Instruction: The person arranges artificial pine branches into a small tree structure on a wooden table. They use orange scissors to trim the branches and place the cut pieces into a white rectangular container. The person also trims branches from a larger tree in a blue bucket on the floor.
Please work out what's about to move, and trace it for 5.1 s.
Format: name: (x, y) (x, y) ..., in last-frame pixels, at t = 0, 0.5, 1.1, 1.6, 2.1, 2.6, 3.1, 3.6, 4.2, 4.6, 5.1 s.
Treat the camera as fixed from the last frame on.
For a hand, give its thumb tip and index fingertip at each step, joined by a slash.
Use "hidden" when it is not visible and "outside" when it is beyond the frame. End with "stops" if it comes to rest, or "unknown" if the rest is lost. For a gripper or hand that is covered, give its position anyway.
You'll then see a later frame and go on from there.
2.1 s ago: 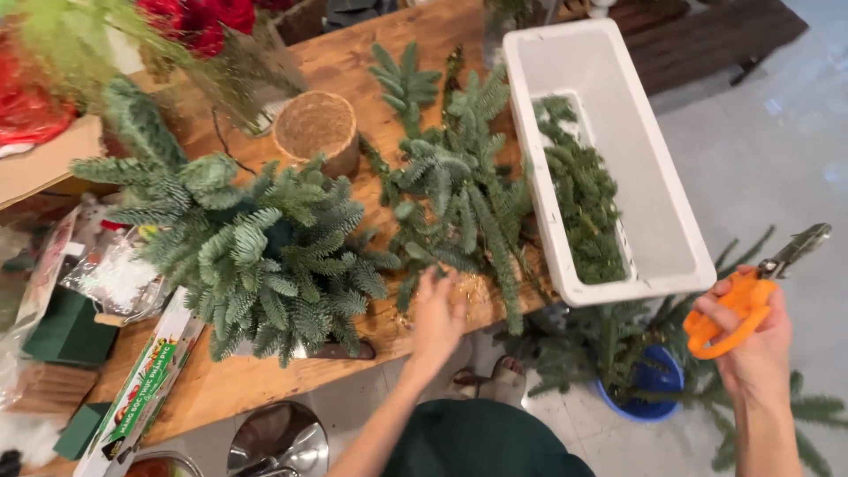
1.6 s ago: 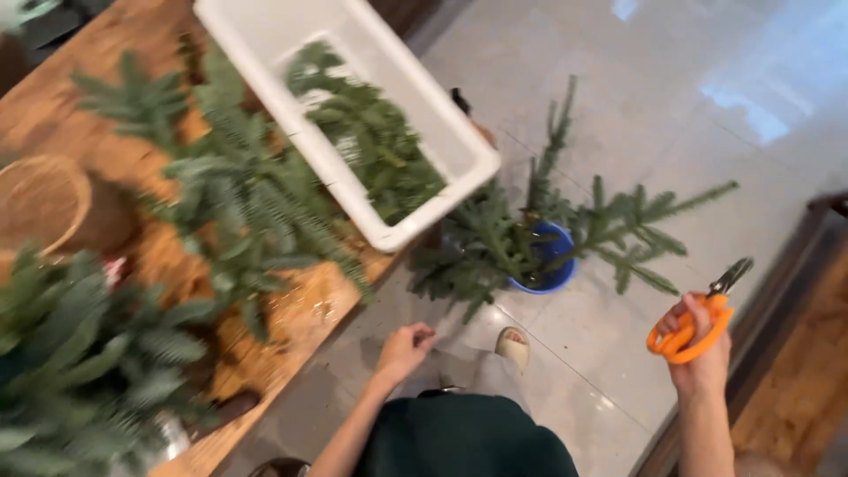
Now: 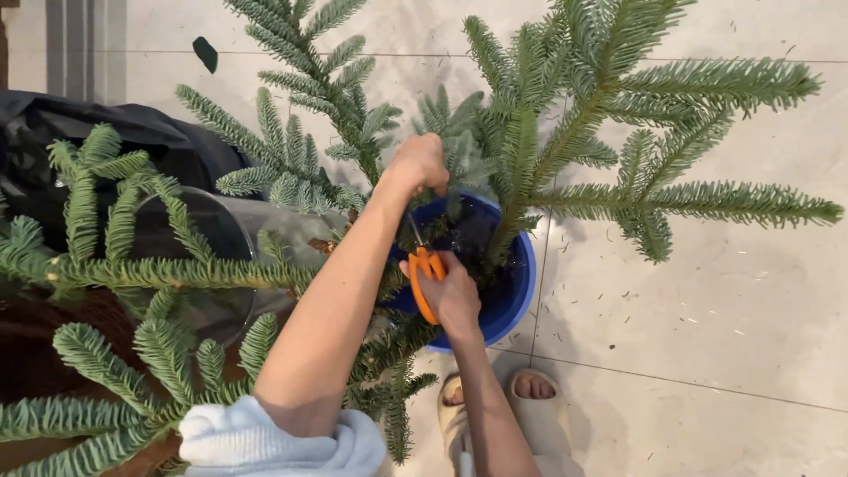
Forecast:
orange-handled scissors: (424, 272) (425, 275) (467, 267) (443, 325) (438, 289) (446, 267) (441, 264) (431, 260) (407, 255) (477, 322) (618, 338)
small fan-shaped fir sprig: (444, 130) (464, 156) (231, 159) (461, 240) (395, 300) (387, 303) (383, 306) (232, 275) (295, 232) (279, 158) (492, 185)
left hand: (443, 192)/(440, 182) (452, 204)/(451, 195) (344, 210)/(326, 178) (424, 247)/(434, 224) (385, 311)/(385, 299) (375, 327)/(370, 289) (369, 339)/(351, 278) (257, 248)/(242, 236) (271, 213)/(257, 191) (300, 156)/(285, 154) (518, 222)/(492, 197)
right hand: (404, 261)/(424, 258) (416, 265)/(429, 258) (439, 253)/(447, 256) (420, 284)/(424, 281) (424, 282)/(421, 267) (416, 268)/(428, 277) (417, 270)/(422, 275) (405, 258)/(409, 239) (387, 240)/(390, 212) (462, 299)/(466, 290) (650, 323)/(633, 330)

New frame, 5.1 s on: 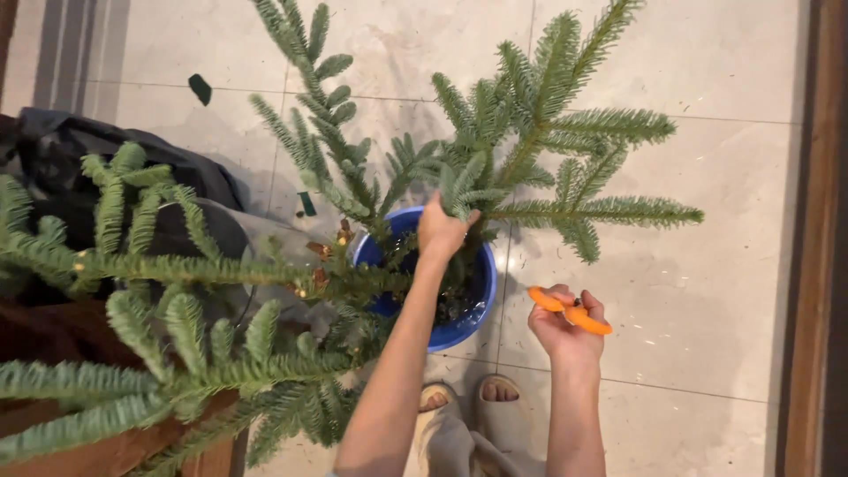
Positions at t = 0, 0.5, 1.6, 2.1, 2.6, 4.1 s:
orange-handled scissors: (563, 309) (584, 313) (564, 303) (557, 304) (516, 327) (569, 301)
small fan-shaped fir sprig: (461, 188) (521, 262) (471, 285) (273, 449) (451, 323) (290, 236)
large bright green fir branch: (533, 139) (612, 247) (554, 257) (473, 238) stops
large blue-green fir branch: (186, 384) (186, 384) (186, 384) (186, 384) (468, 225) (585, 207)
long fir branch with cut stubs: (166, 268) (166, 268) (166, 268) (166, 268) (166, 268) (223, 190)
left hand: (482, 217)/(461, 200) (525, 289)/(509, 260) (490, 303)/(462, 285) (304, 430)/(276, 409) (462, 339)/(442, 307) (308, 248)/(294, 236)
right hand: (585, 294)/(574, 302) (607, 303)/(593, 309) (563, 285)/(556, 279) (550, 283)/(539, 272) (505, 312)/(511, 303) (556, 278)/(564, 277)

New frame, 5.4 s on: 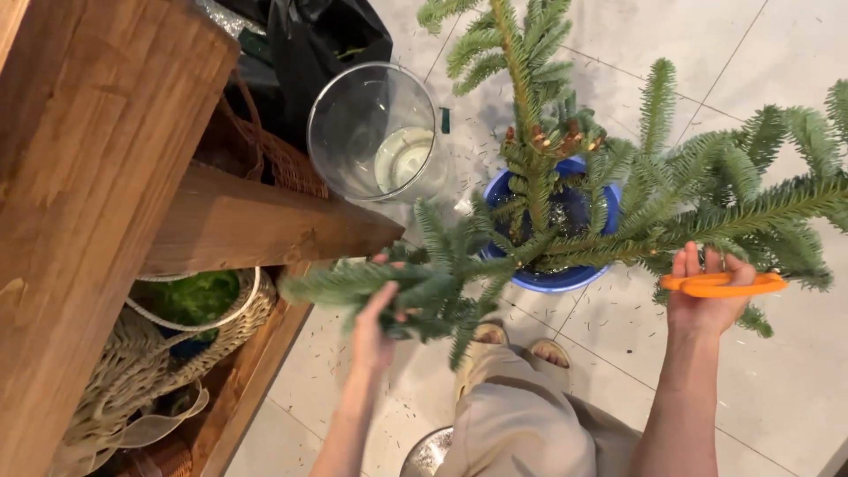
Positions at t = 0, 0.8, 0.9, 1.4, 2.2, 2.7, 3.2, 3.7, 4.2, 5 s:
orange-handled scissors: (722, 284) (678, 289) (691, 298) (762, 348) (605, 352) (567, 314) (529, 309) (432, 420) hidden hidden
small fan-shaped fir sprig: (378, 302) (763, 323) (827, 326) (427, 235) (412, 278) (422, 268) (401, 235) hidden hidden hidden
dark green bushy fir branch: (424, 282) (659, 236) (662, 257) (702, 255) (702, 255) (702, 255) (702, 255) hidden hidden hidden
left hand: (398, 287)/(392, 268) (821, 319)/(830, 295) (799, 336)/(814, 321) (451, 253)/(452, 239) (447, 248)/(444, 267) (438, 259)/(441, 262) (416, 242)/(401, 219) unknown
right hand: (731, 259)/(725, 262) (820, 283)/(806, 282) (826, 288)/(811, 286) (774, 311)/(763, 316) (601, 346)/(590, 341) (553, 321)/(545, 299) (512, 318)/(507, 294) (337, 452)/(379, 357) unknown

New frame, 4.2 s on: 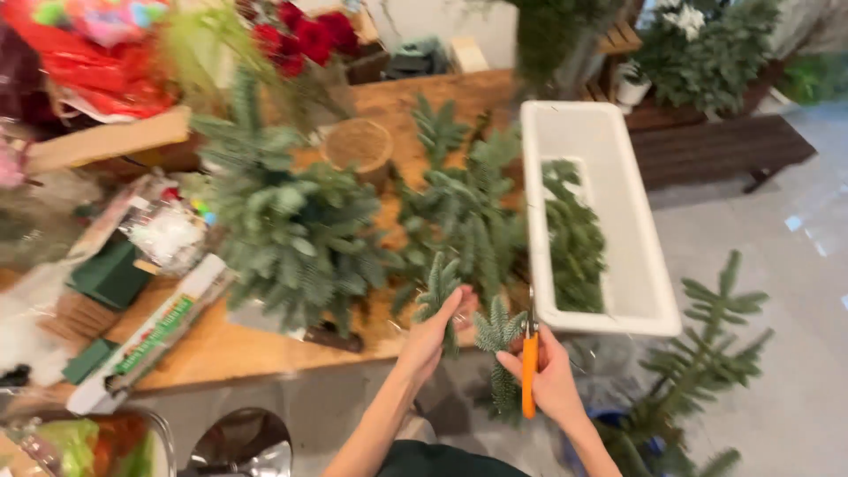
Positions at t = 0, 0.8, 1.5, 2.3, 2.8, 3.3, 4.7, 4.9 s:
orange-handled scissors: (530, 360) (464, 327) (383, 269) (437, 296) stops
small fan-shaped fir sprig: (497, 331) (432, 283) (151, 218) (265, 195) (245, 177) (313, 176) (313, 137) (304, 130)
left hand: (458, 294)/(472, 294) (411, 308)/(399, 271) (167, 236)/(164, 248) (255, 216)/(244, 208) (240, 201)/(235, 202) (269, 209)/(261, 194) (215, 214)/(225, 209) (203, 213)/(213, 207)
right hand: (497, 356)/(519, 352) (444, 302)/(454, 303) (341, 261)/(343, 252) (434, 301)/(435, 258) (420, 291)/(424, 265) (330, 205)/(331, 201) (329, 167)/(333, 166) (324, 167)/(325, 168)

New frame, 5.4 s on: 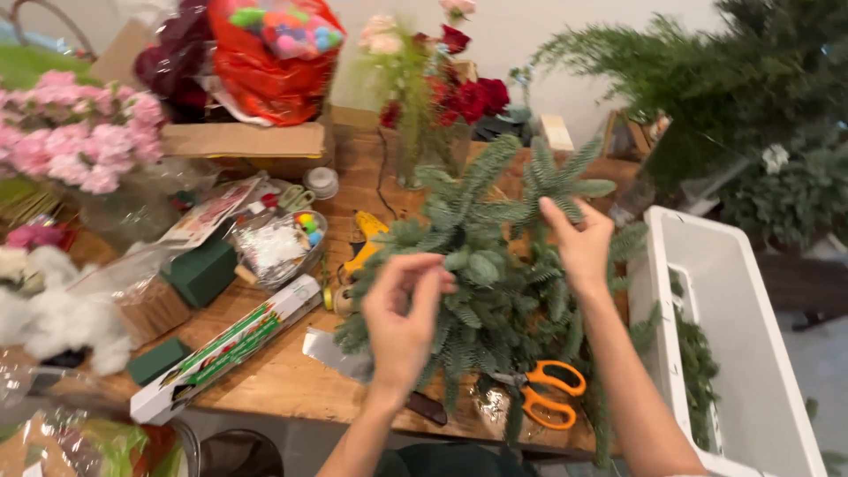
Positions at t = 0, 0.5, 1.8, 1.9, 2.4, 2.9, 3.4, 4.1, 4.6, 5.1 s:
orange-handled scissors: (546, 391) (546, 391) (793, 396) (794, 401) (802, 424) (818, 422) (824, 426) (824, 415) (790, 420) (789, 421)
small fan-shaped fir sprig: (559, 179) (626, 270) (753, 302) (748, 308) (740, 310) (771, 307) (754, 294) (763, 301) (753, 302) (746, 300)
left hand: (443, 273)/(451, 260) (622, 292)/(607, 294) (768, 322)/(736, 331) (764, 329)/(729, 335) (762, 323)/(732, 323) (791, 326)/(777, 337) (766, 314)/(748, 325) (769, 322)/(732, 322) (763, 320)/(736, 321) (762, 316)/(741, 324)
right hand: (551, 213)/(549, 205) (625, 324)/(612, 327) (805, 372)/(748, 395) (803, 376)/(753, 405) (809, 398)/(767, 430) (816, 408)/(768, 417) (827, 403)/(781, 435) (837, 395)/(788, 429) (779, 399)/(772, 432) (774, 402)/(773, 428)

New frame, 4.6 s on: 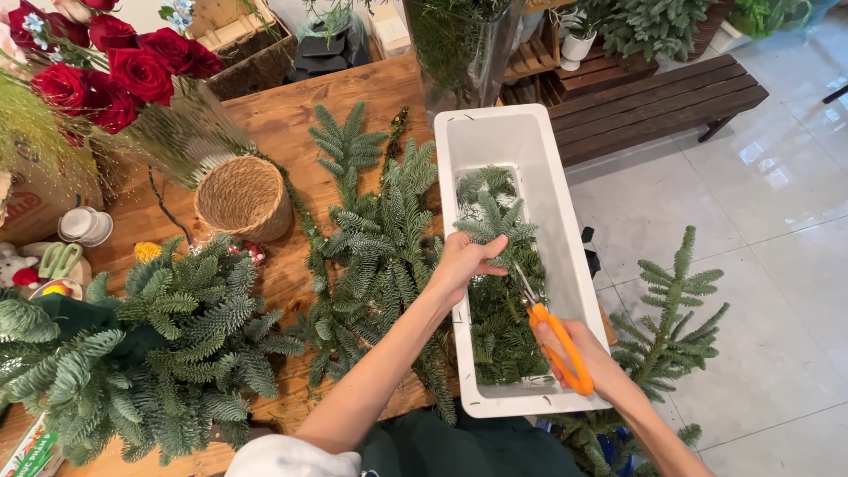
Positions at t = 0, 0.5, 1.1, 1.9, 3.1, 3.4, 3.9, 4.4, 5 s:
orange-handled scissors: (553, 338) (557, 335) (550, 331) (539, 328) (344, 377) stops
small fan-shaped fir sprig: (496, 223) (494, 219) (488, 214) (466, 211) (232, 291) (129, 198) (74, 224) (68, 252) (40, 258)
left hand: (508, 239)/(484, 251) (506, 236)/(500, 245) (501, 230)/(483, 247) (478, 225)/(448, 234) (54, 428)/(33, 383) outside (48, 361)/outside (39, 350)/(8, 334) (31, 347)/outside
right hand: (535, 323)/(544, 352) (536, 325)/(546, 346) (541, 316)/(536, 348) (507, 328)/(534, 328) (220, 336)/(232, 337) (115, 245)/(128, 242) (60, 250)/(84, 274) (45, 279)/(93, 263) (17, 296)/(79, 283)

